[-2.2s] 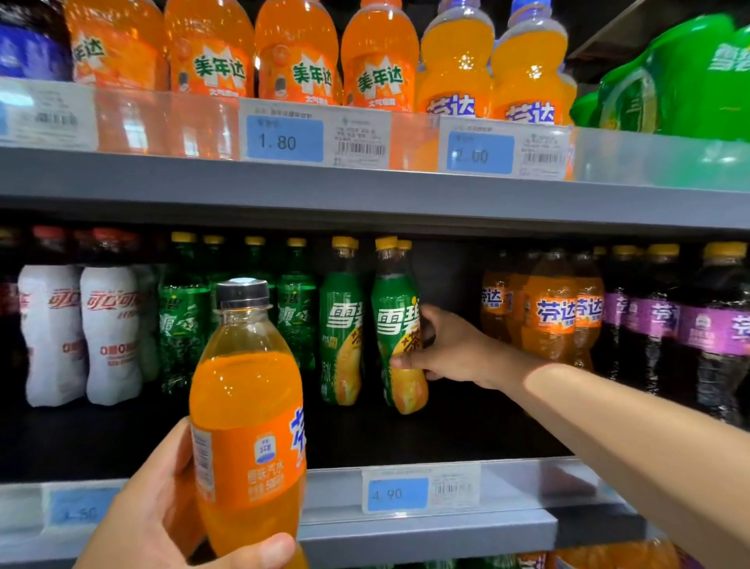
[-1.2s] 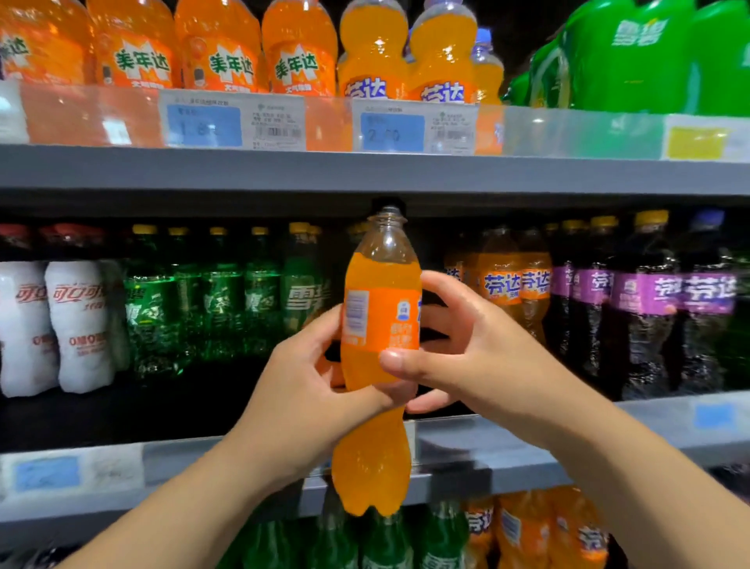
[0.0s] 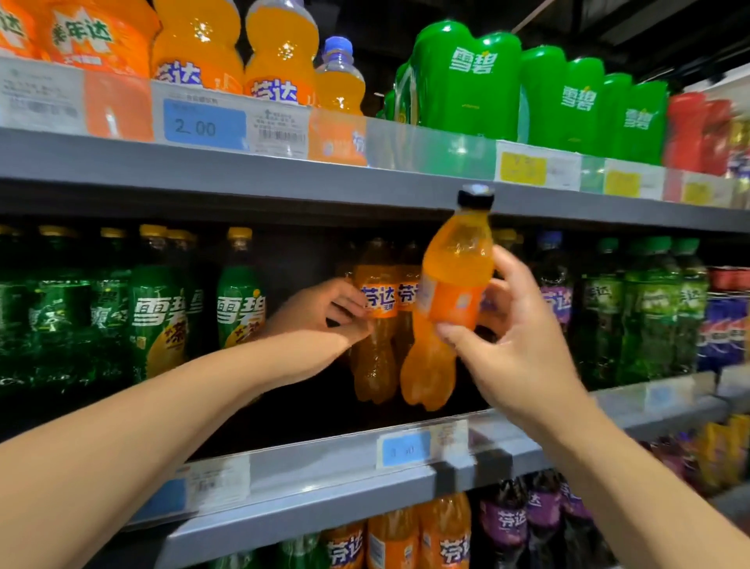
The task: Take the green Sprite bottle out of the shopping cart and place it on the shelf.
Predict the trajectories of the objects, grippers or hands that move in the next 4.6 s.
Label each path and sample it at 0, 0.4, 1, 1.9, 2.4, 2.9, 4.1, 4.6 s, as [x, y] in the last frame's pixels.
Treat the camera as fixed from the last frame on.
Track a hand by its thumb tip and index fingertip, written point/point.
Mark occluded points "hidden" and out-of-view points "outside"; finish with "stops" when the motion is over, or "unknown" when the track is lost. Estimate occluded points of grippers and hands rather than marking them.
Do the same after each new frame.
orange Fanta bottle: [449, 300] [419, 326] [419, 323] [414, 320] [414, 317] [414, 317] hidden hidden
left hand: [374, 323]/[371, 303] [376, 321]/[362, 286] [389, 341]/[361, 292] [379, 365]/[353, 293] [347, 367]/[340, 318] [85, 490]/[98, 413] unknown
right hand: [433, 333]/[465, 249] [402, 327]/[435, 293] [407, 361]/[445, 319] [399, 357]/[403, 342] [399, 348]/[399, 317] [168, 495]/[177, 408] unknown

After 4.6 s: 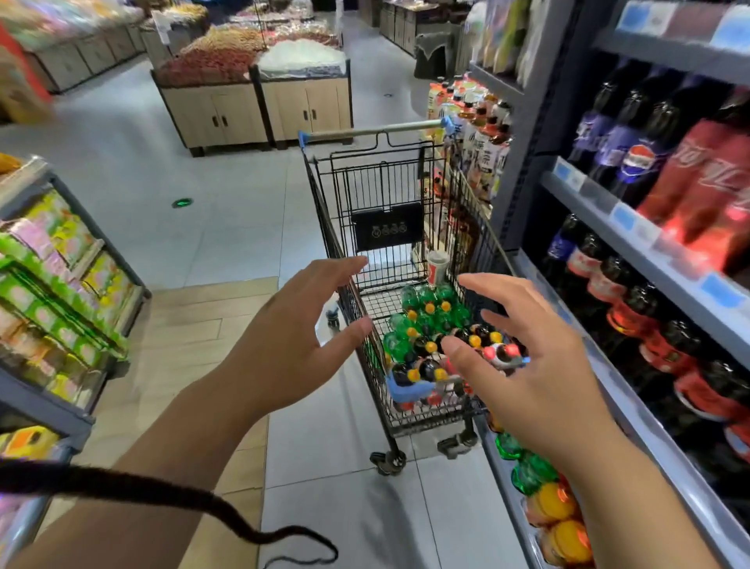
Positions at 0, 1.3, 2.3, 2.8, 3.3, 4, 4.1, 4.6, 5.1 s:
green and yellow Sprite tea bottle: [404, 326] [404, 326] [404, 326] [407, 321] [437, 279] [457, 308] [460, 308] [471, 301] [460, 293]
green and yellow Sprite tea bottle: [411, 305] [411, 305] [411, 305] [411, 305] [411, 305] [411, 305] [428, 309] [428, 303] [436, 247]
left hand: [367, 315]/[363, 255] [395, 235]/[409, 218] [400, 302]/[418, 298] [400, 302]/[417, 298] [424, 255]/[439, 258] [412, 298]/[434, 292] [414, 304]/[436, 296] [415, 301]/[429, 295] [432, 244]/[441, 252]
right hand: [447, 335]/[454, 277] [405, 252]/[427, 237] [415, 273]/[433, 269] [427, 276]/[442, 271] [418, 272]/[435, 265] [431, 284]/[450, 289] [432, 285]/[451, 290] [440, 279]/[457, 283] [437, 269]/[457, 274]

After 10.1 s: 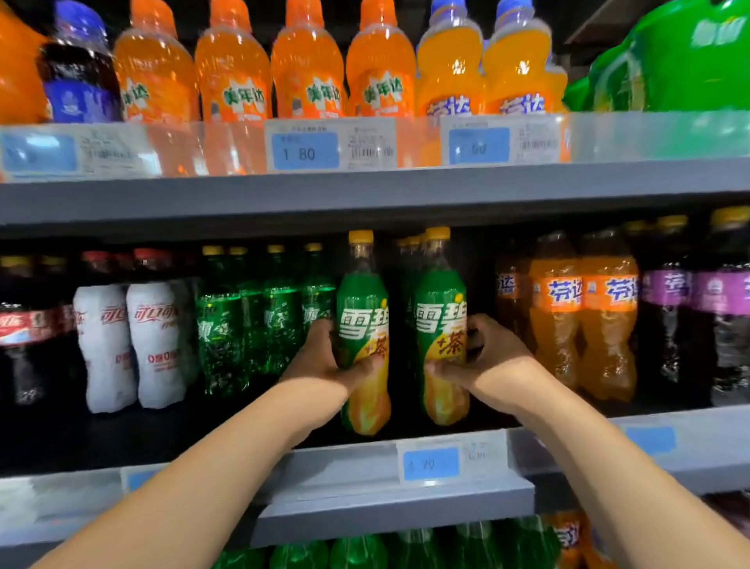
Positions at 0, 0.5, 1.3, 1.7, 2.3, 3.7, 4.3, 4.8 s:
green and yellow Sprite tea bottle: [441, 328] [440, 331] [443, 329] [438, 328] [432, 327] [401, 338] hidden hidden
green and yellow Sprite tea bottle: [363, 334] [364, 335] [367, 335] [371, 331] [376, 329] [344, 344] hidden hidden
left hand: [376, 360]/[346, 327] [380, 361]/[345, 321] [379, 366]/[340, 337] [386, 365]/[352, 332] [400, 363]/[369, 330] [252, 463]/[248, 395] unknown
right hand: [425, 365]/[449, 327] [422, 373]/[455, 338] [440, 384]/[455, 336] [430, 384]/[450, 336] [421, 372]/[440, 336] [335, 455]/[335, 387] unknown

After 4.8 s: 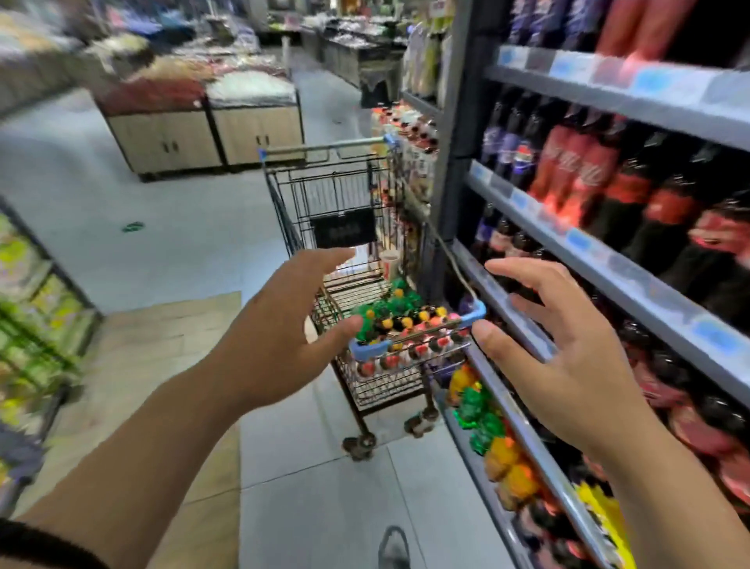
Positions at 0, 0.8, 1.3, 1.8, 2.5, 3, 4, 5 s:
green and yellow Sprite tea bottle: hidden [395, 281] [395, 281] [395, 281] [397, 286] [393, 261] [402, 260] [395, 277]
clear green Sprite bottle: hidden [363, 342] [363, 342] [363, 342] [363, 342] [363, 342] [363, 342] [368, 314]
left hand: [361, 316]/[356, 253] [339, 220]/[336, 199] [365, 218]/[377, 209] [374, 244]/[390, 233] [389, 290]/[409, 286] [386, 270]/[403, 262] [363, 271]/[373, 272] [353, 291]/[366, 284]
right hand: [480, 325]/[482, 271] [373, 222]/[378, 206] [372, 212]/[392, 211] [367, 245]/[389, 244] [384, 267]/[403, 270] [379, 276]/[401, 273] [390, 261]/[409, 261] [381, 274]/[403, 280]

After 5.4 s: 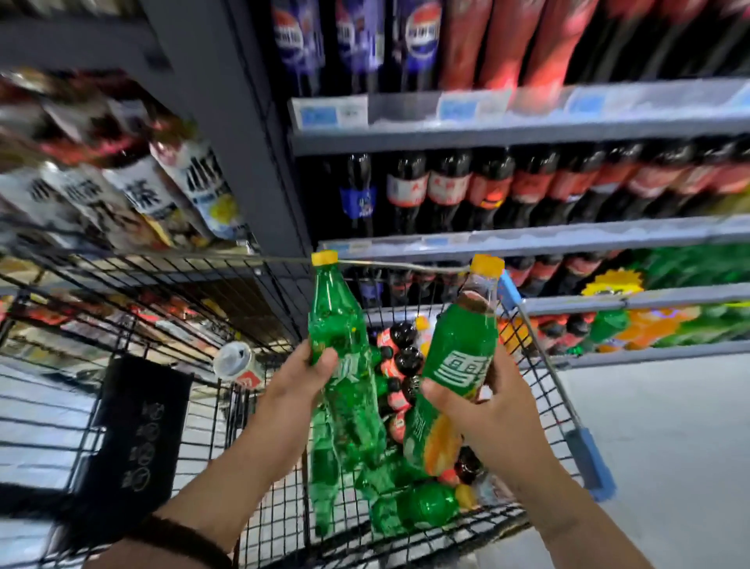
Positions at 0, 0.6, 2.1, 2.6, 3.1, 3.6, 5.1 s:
green and yellow Sprite tea bottle: [456, 366] [728, 301] outside outside outside outside outside
clear green Sprite bottle: [345, 366] [536, 278] outside outside outside outside outside
left hand: [330, 358]/[317, 326] [550, 290]/[530, 214] outside outside outside outside outside
right hand: [423, 386]/[453, 338] [709, 317]/[749, 229] unknown

